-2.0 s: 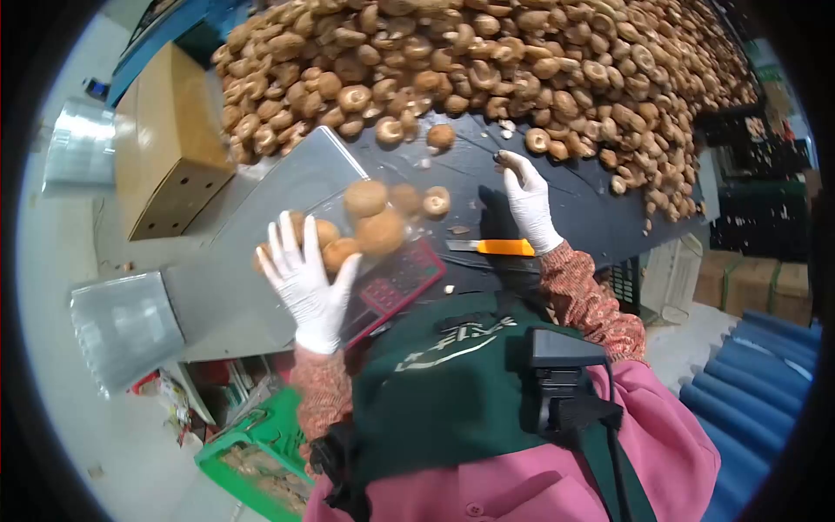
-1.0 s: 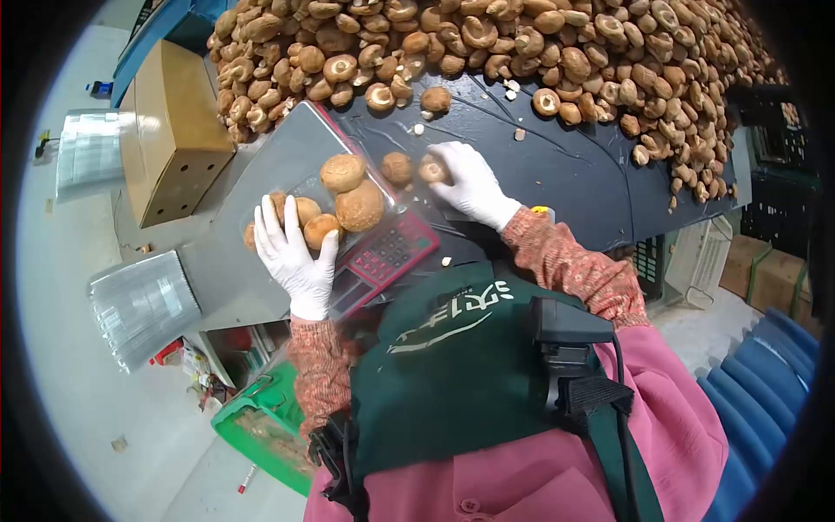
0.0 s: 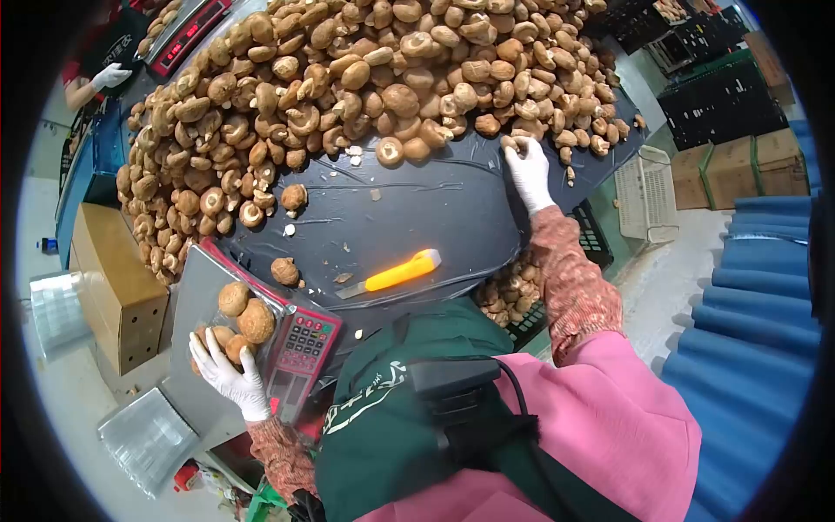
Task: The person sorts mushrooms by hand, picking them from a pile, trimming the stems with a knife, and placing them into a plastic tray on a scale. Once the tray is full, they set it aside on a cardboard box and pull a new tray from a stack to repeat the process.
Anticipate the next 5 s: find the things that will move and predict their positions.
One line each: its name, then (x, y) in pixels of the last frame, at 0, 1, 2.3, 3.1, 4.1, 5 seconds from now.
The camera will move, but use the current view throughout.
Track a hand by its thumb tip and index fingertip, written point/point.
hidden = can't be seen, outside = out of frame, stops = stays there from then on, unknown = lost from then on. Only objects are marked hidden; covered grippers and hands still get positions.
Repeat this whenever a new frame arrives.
clear plastic tray: (235, 329) (233, 330) (233, 334) (233, 334) (218, 362) (224, 346)
brown mushroom: (521, 138) (214, 315) (233, 296) (233, 296) (216, 317) hidden
left hand: (244, 346)/(206, 330) (247, 344)/(205, 335) (205, 410)/(196, 405) (217, 395)/(207, 385) (209, 387)/(179, 382) (242, 363)/(182, 356)
right hand: (507, 147)/(512, 141) (224, 333)/(198, 307) (268, 292)/(269, 279) (273, 289)/(275, 276) (221, 339)/(210, 341) (208, 334)/(210, 320)

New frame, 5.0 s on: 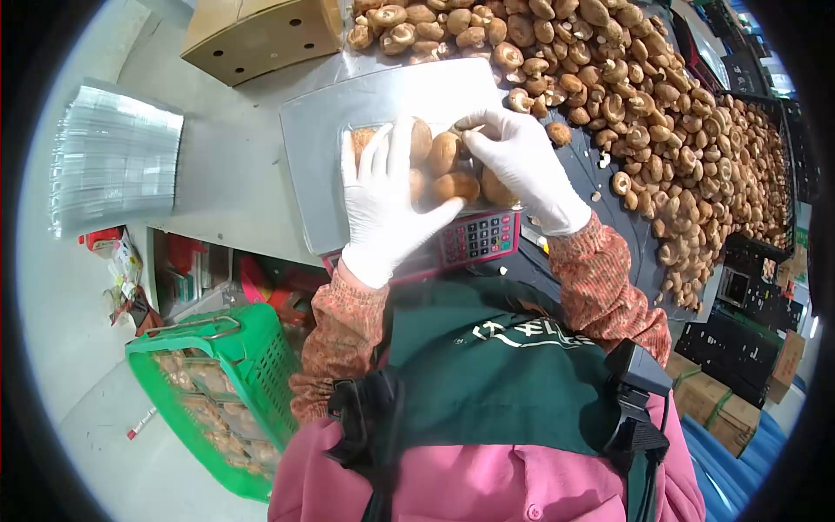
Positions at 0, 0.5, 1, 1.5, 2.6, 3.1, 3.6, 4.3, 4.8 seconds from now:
clear plastic tray: (431, 163) (429, 162) (454, 166) (457, 164) (441, 164) (442, 162) (444, 161) (443, 156) (436, 166)
brown mushroom: (444, 151) (459, 148) (532, 185) hidden hidden hidden hidden hidden hidden
brown mushroom: hidden hidden hidden hidden (732, 174) (731, 175) (726, 172) (452, 138) (448, 137)
left hand: (447, 200)/(407, 116) (453, 198)/(413, 117) (455, 196)/(428, 117) (444, 190)/(432, 113) (432, 193)/(407, 112) (432, 192)/(404, 111) (433, 189)/(415, 111) (449, 187)/(415, 118) (278, 173)/(248, 149)
right hand: (469, 140)/(463, 130) (492, 144)/(473, 126) (566, 184)/(550, 161) (637, 331)/(638, 329) (676, 159)/(679, 156) (721, 183)/(734, 184) (746, 188)/(740, 168) (462, 163)/(470, 107) (597, 137)/(584, 121)

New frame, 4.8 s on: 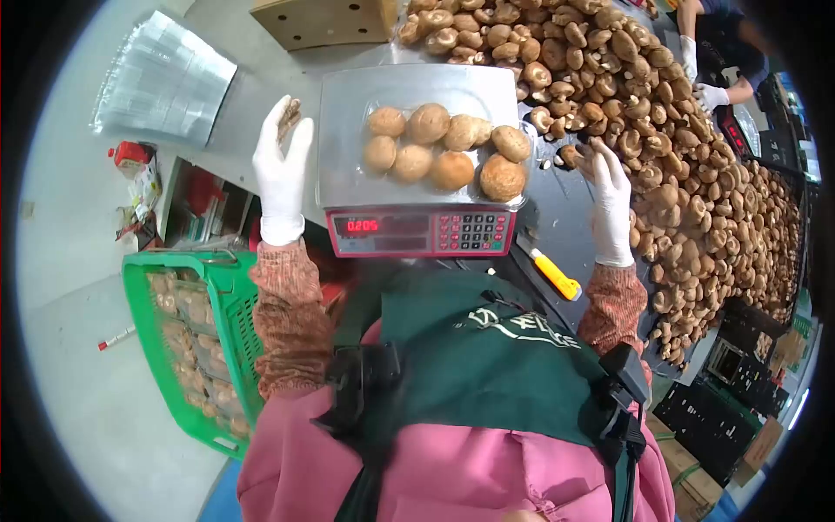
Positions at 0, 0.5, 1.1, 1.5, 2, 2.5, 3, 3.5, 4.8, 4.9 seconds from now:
clear plastic tray: (444, 150) (445, 149) (356, 9) outside stops
clear plastic tray: hidden hidden hidden hidden hidden hidden (171, 80) (171, 76) (439, 139) (455, 142)
brown mushroom: (511, 142) (511, 143) outside outside outside hidden hidden hidden hidden hidden
brown mushroom: (463, 132) (463, 132) outside outside outside hidden hidden hidden hidden hidden
left hand: (308, 123)/(289, 99) (361, 157)/(364, 148) (267, 31)/(272, 30) outside (165, 263)/(154, 261) (211, 298)/(197, 295) (120, 98)/(115, 92) (130, 93)/(129, 90) (396, 195)/(414, 147) (428, 201)/(442, 154)
right hand: (599, 156)/(591, 141) (531, 180)/(526, 170) (444, 5)/outside outside (602, 148)/(591, 140) (634, 229)/(623, 216) (630, 281)/(619, 270) (612, 287)/(603, 276) (614, 306)/(611, 295) (619, 300)/(616, 291)

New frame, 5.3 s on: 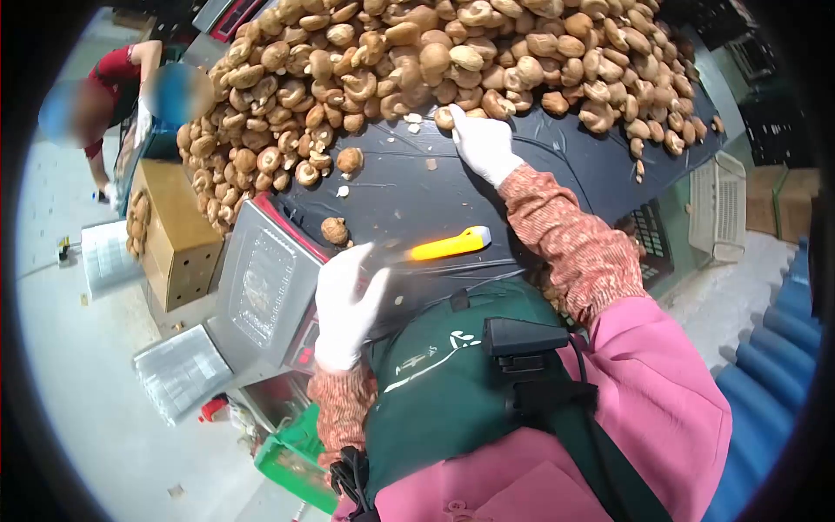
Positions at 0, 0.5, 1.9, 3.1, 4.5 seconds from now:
orange utility knife: (444, 245) (444, 245) (444, 245) (430, 233) (450, 225)
brown mushroom: (445, 117) (461, 155) (436, 203) (343, 255) (352, 269)
left hand: (380, 273)/(367, 247) (453, 185)/(444, 160) (454, 224)/(423, 177) (320, 260)/(348, 230) (393, 279)/(332, 250)
right hand: (456, 129)/(453, 108) (484, 157)/(475, 172) (464, 190)/(448, 183) (420, 249)/(416, 233) (423, 251)/(421, 241)

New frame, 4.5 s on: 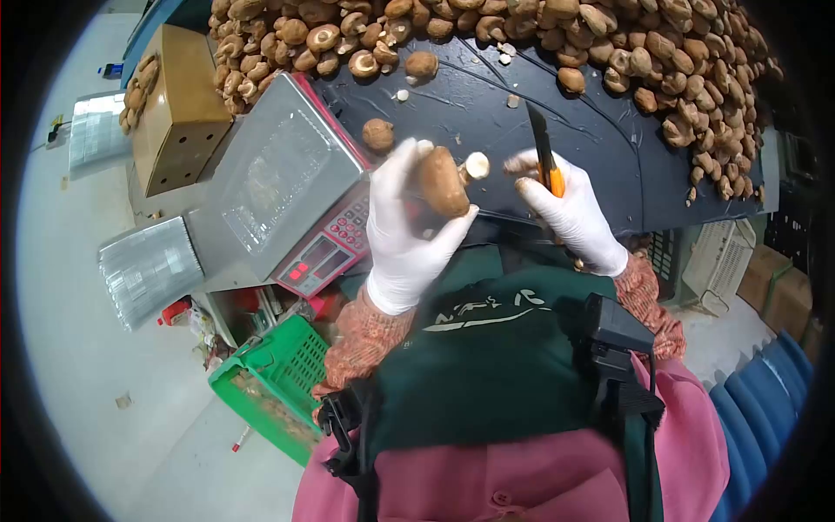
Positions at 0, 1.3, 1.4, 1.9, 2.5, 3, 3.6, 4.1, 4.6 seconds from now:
orange utility knife: (552, 172) (521, 189) (510, 197) (470, 186) (518, 178) stops
brown mushroom: (445, 181) (396, 187) (335, 169) (288, 128) stops
pale brown mushroom: hidden hidden hidden hidden (595, 19) (590, 36) (511, 99) (501, 100) (399, 117)
left hand: (467, 210)/(417, 149) (432, 196)/(371, 153) (373, 180)/(308, 148) (306, 141)/(271, 129) (274, 155)/(237, 149) (493, 113)/(496, 97) (499, 88)/(526, 95) (488, 93)/(516, 86) (377, 118)/(389, 87)
right hand: (513, 189)/(509, 178) (514, 199)/(515, 177) (510, 206)/(512, 183) (496, 194)/(484, 175) (591, 45)/(610, 25) (623, 41)/(591, 30) (534, 89)/(534, 75) (587, 120)/(590, 97) outside

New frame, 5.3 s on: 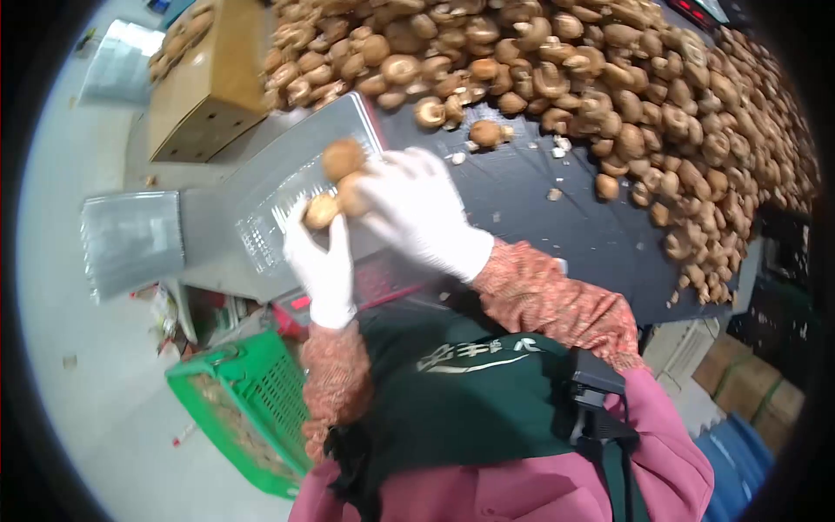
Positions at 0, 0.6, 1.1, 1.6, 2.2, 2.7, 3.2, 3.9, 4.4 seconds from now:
brown mushroom: hidden hidden hidden hidden (679, 202) (603, 251) (589, 254) (579, 256) (555, 249)
brown mushroom with cracked cap: hidden hidden hidden (698, 179) (698, 179) (698, 187) (681, 176) (616, 231) (616, 251)
left hand: (338, 218)/(306, 198) (326, 234)/(306, 205) (380, 233)/(364, 189) (468, 246)/(478, 199) (536, 255)/(552, 218) (609, 247)/(605, 235) (594, 257)/(589, 230) (591, 283)/(582, 217) (565, 279)/(556, 213)
right hand: (371, 217)/(362, 186) (391, 220)/(379, 187) (643, 148)/(652, 138) (657, 310)/(664, 286) (697, 216)/(680, 195) (685, 203)/(707, 188) (706, 194)/(683, 174) (615, 252)/(643, 217) (615, 273)/(632, 239)

